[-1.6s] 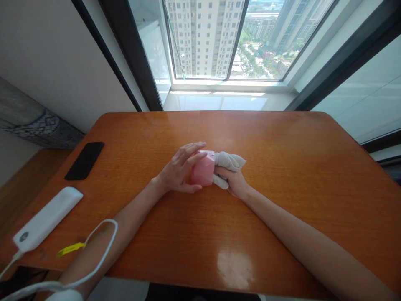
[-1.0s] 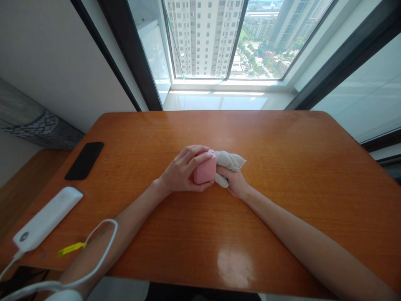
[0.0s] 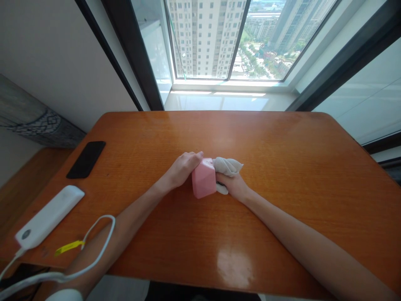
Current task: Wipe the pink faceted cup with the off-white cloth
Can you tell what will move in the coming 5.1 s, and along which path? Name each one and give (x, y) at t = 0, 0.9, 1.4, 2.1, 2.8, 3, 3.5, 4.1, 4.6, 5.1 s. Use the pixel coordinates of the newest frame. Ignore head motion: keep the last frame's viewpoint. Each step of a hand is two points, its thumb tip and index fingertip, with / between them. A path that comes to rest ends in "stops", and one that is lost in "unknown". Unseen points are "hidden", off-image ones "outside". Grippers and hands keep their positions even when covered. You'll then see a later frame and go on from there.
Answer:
left hand: (203, 151)/(200, 168) (211, 176)/(214, 162) (198, 149)/(206, 163) (212, 183)/(216, 166) (203, 151)/(209, 162) (193, 159)/(205, 152) (211, 181)/(215, 163) (204, 151)/(206, 167) (203, 202)/(211, 181) (210, 179)/(215, 165)

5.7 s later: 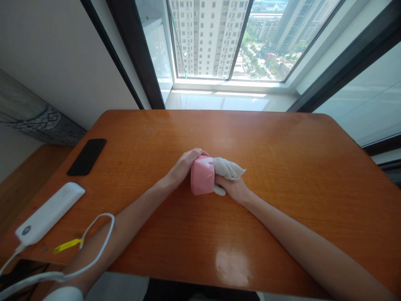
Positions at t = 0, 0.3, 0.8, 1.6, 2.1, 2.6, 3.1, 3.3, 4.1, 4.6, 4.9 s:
left hand: (202, 148)/(209, 159) (201, 181)/(209, 161) (211, 173)/(215, 162) (194, 145)/(204, 154) (210, 185)/(218, 173) (207, 155)/(211, 160) (191, 148)/(202, 151) (205, 196)/(210, 179) (206, 154)/(209, 162) (207, 200)/(215, 184) (211, 182)/(217, 171)

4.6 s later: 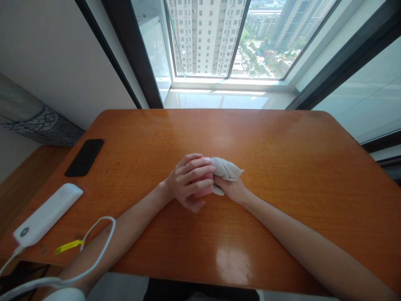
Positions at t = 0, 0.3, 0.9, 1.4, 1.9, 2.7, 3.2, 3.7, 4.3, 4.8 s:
left hand: (205, 199)/(213, 183) (209, 181)/(215, 170) (202, 151)/(207, 162) (208, 194)/(214, 181) (204, 153)/(208, 160) (208, 188)/(215, 174) (203, 154)/(208, 160) (192, 172)/(202, 163) (207, 167)/(211, 162) (195, 148)/(202, 156)
right hand: (208, 174)/(209, 176) (210, 174)/(213, 176) (208, 177)/(214, 182) (209, 175)/(211, 177) (209, 177)/(217, 180) (210, 174)/(211, 175) (208, 176)/(215, 181) (208, 177)/(208, 178) (210, 176)/(217, 179) (209, 177)/(213, 181)

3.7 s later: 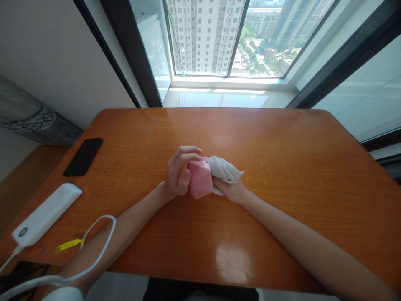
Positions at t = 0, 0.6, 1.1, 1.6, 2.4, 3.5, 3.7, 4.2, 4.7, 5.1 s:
left hand: (191, 171)/(201, 162) (206, 166)/(210, 161) (194, 147)/(201, 155) (206, 187)/(213, 175) (192, 147)/(200, 154) (199, 149)/(206, 161) (188, 147)/(199, 150) (205, 182)/(213, 169) (202, 152)/(207, 158) (192, 148)/(200, 152)
right hand: (207, 177)/(208, 177) (209, 175)/(216, 178) (208, 177)/(213, 181) (209, 174)/(212, 177) unknown

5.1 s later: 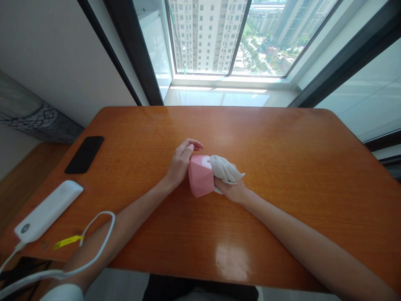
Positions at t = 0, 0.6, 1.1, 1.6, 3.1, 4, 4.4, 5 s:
left hand: (194, 146)/(202, 150) (207, 179)/(215, 165) (201, 148)/(208, 158) (207, 190)/(212, 174) (209, 172)/(213, 159) (208, 186)/(213, 160) (203, 150)/(209, 156) (198, 168)/(207, 153)
right hand: (209, 177)/(213, 179) (209, 170)/(213, 173) (209, 173)/(215, 178) (208, 173)/(211, 174) (210, 172)/(215, 175) (210, 170)/(213, 172) (209, 175)/(217, 179) (208, 172)/(206, 171)

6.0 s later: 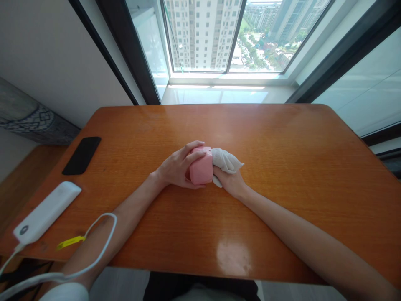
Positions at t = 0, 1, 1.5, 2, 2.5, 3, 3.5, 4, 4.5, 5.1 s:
left hand: (204, 190)/(206, 153) (207, 171)/(205, 150) (197, 149)/(204, 144) (201, 189)/(207, 157) (205, 187)/(208, 151) (207, 177)/(204, 149) (198, 151)/(203, 146) (202, 193)/(210, 160) (205, 182)/(211, 160) (207, 181)/(211, 159)
right hand: (209, 165)/(210, 166) (208, 165)/(213, 169) (207, 168)/(210, 170) (209, 166)/(211, 168) (208, 163)/(206, 161) (209, 164)/(214, 169) (206, 166)/(209, 167) (207, 163)/(204, 159) (208, 161)/(208, 164) (208, 160)/(208, 163)

